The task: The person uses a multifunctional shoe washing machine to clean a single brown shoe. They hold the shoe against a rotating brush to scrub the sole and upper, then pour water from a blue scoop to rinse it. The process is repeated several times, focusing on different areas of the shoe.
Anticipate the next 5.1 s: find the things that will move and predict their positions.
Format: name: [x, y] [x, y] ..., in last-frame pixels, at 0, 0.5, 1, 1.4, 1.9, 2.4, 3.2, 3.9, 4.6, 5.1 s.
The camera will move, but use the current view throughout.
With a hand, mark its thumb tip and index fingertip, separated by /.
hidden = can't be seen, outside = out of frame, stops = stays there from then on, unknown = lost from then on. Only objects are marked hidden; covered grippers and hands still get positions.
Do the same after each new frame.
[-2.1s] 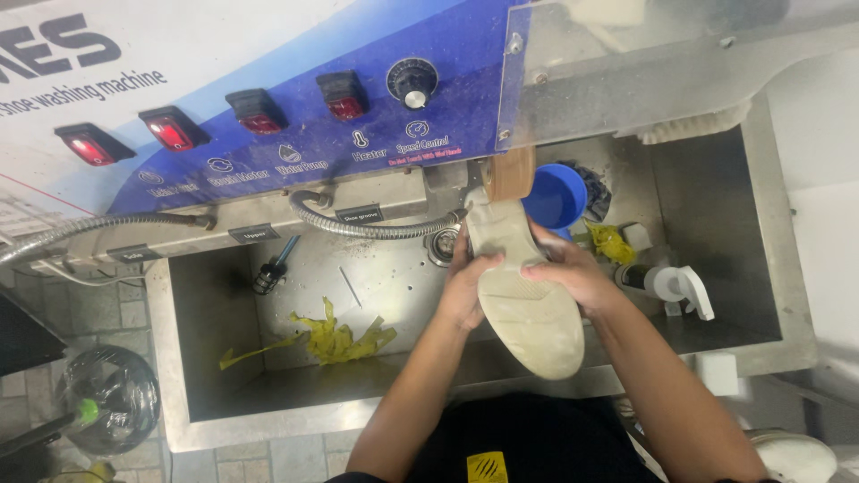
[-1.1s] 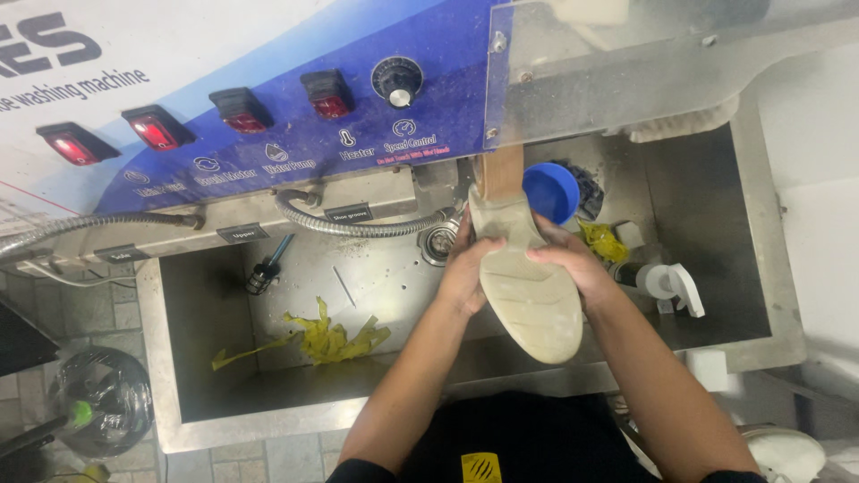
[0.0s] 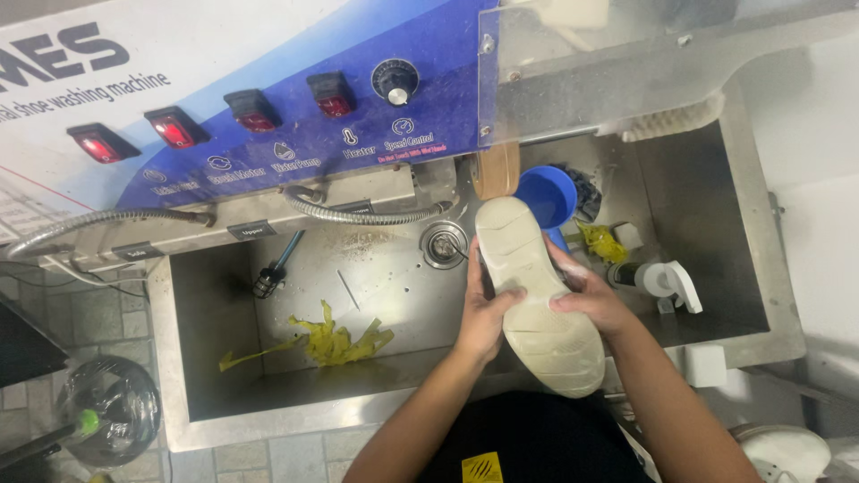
brown shoe with cream sole: [536, 295] [545, 285] [515, 294] [512, 254] [516, 218] [512, 212] [510, 219] [512, 216] [510, 224] [527, 207]
left hand: [521, 297]/[482, 237] [498, 353]/[494, 295] [427, 281]/[444, 269] [422, 267]/[429, 247] [420, 236]/[427, 228] [423, 232]/[428, 223] [422, 229]/[429, 221] [427, 232]/[429, 215] [418, 243]/[425, 228] [436, 213]/[440, 204]
right hand: [555, 307]/[540, 238] [564, 303]/[572, 237] [590, 285]/[589, 238] [566, 277]/[572, 205] [550, 217]/[567, 168] [549, 215]/[570, 170] [548, 215]/[571, 173] [555, 226]/[582, 180] [547, 229]/[576, 180] [566, 209]/[590, 173]

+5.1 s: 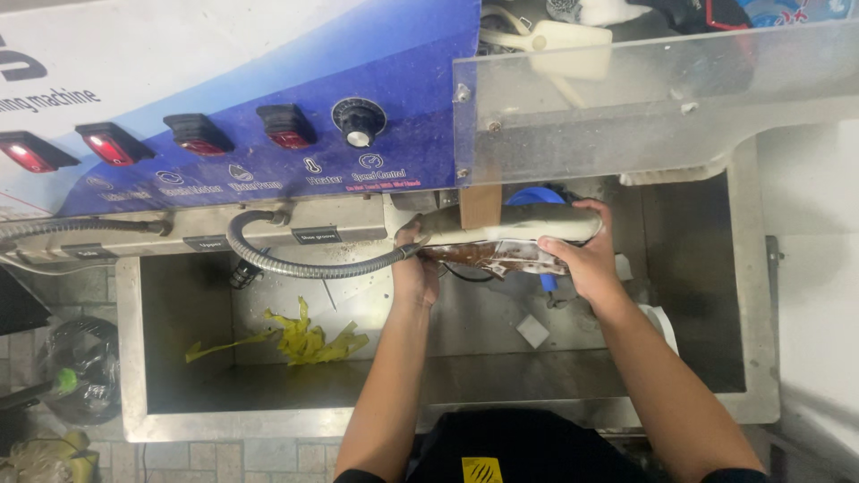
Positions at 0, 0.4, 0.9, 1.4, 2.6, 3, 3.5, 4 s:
brown shoe with cream sole: [506, 236] [508, 239] [503, 243] [497, 298] [459, 298] [456, 277] [459, 300] [469, 323]
left hand: [412, 231]/[419, 220] [412, 239]/[420, 221] [411, 233]/[419, 219] [401, 309]/[414, 259] [445, 274]/[443, 254] [437, 239]/[453, 242] [446, 267]/[446, 245] [459, 306]/[454, 273]
right hand: [544, 246]/[574, 210] [548, 258]/[582, 215] [541, 251]/[573, 213] [578, 328]/[582, 257] [463, 276]/[464, 260] [458, 250]/[454, 237] [462, 285]/[466, 248] [473, 325]/[483, 267]

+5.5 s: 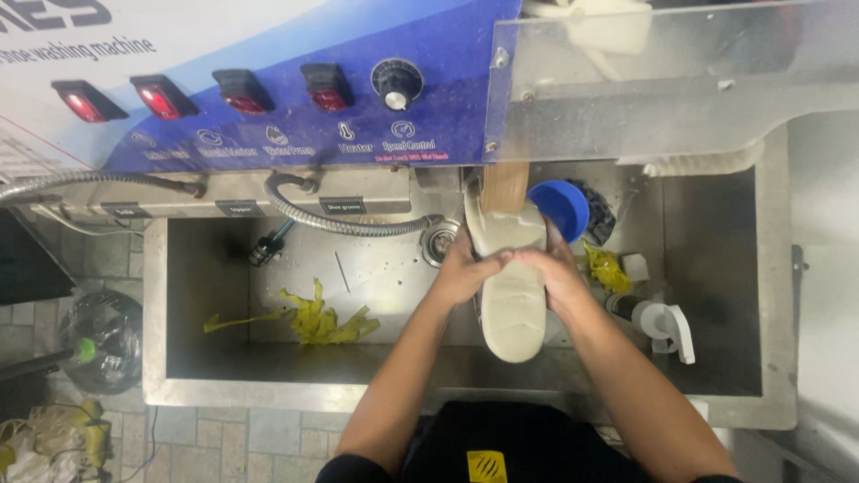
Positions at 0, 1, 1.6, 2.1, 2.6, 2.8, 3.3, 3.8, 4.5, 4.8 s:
brown shoe with cream sole: [509, 272] [521, 289] [519, 259] [526, 298] [492, 290] [488, 264] [488, 247] [503, 295] [501, 314] [476, 290]
left hand: [508, 251]/[492, 215] [521, 279]/[503, 235] [519, 234]/[507, 213] [532, 289]/[497, 245] [476, 259]/[476, 253] [473, 224]/[480, 223] [480, 218]/[482, 206] [496, 275]/[494, 251] [494, 298]/[495, 274] [479, 269]/[482, 247]
right hand: [520, 251]/[522, 205] [536, 274]/[541, 225] [536, 234]/[535, 207] [548, 277]/[537, 236] [491, 293]/[498, 245] [491, 250]/[483, 239] [491, 233]/[492, 205] [509, 303]/[517, 244] [497, 269]/[504, 225] [490, 225]/[479, 210]

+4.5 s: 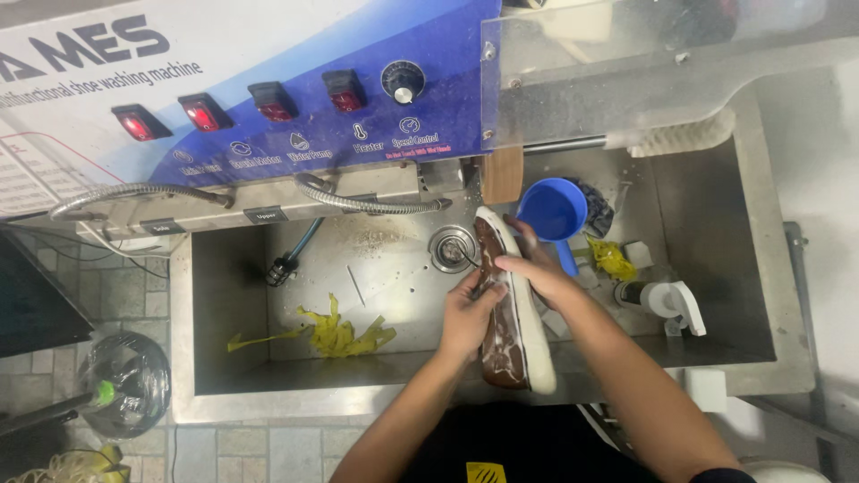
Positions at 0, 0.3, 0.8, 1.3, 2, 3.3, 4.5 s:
brown shoe with cream sole: [511, 302] [486, 284] [480, 296] [484, 297] [500, 271] [511, 262] [517, 269]
left hand: [503, 285]/[503, 265] [487, 262]/[488, 243] [479, 294]/[476, 267] [482, 293]/[478, 263] [480, 298]/[479, 265] [475, 209]/[506, 210] [481, 225]/[504, 225]
right hand: [504, 260]/[506, 221] [493, 223]/[482, 212] [488, 257]/[496, 210] [490, 255]/[499, 208] [495, 270]/[524, 200] [495, 237]/[512, 208] [498, 286]/[528, 229]

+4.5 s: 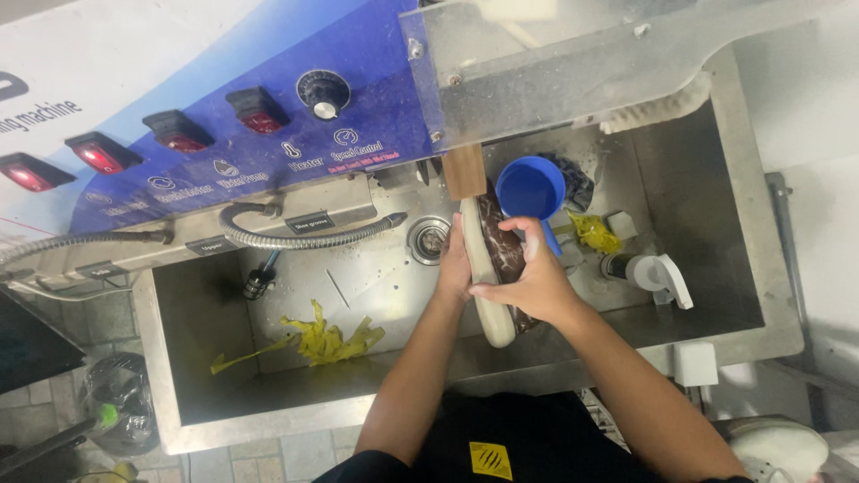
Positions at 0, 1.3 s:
brown shoe with cream sole: [497, 268] [514, 277]
left hand: [455, 221]/[481, 218] [495, 273]/[482, 222]
right hand: [476, 293]/[503, 228] [519, 346]/[540, 306]

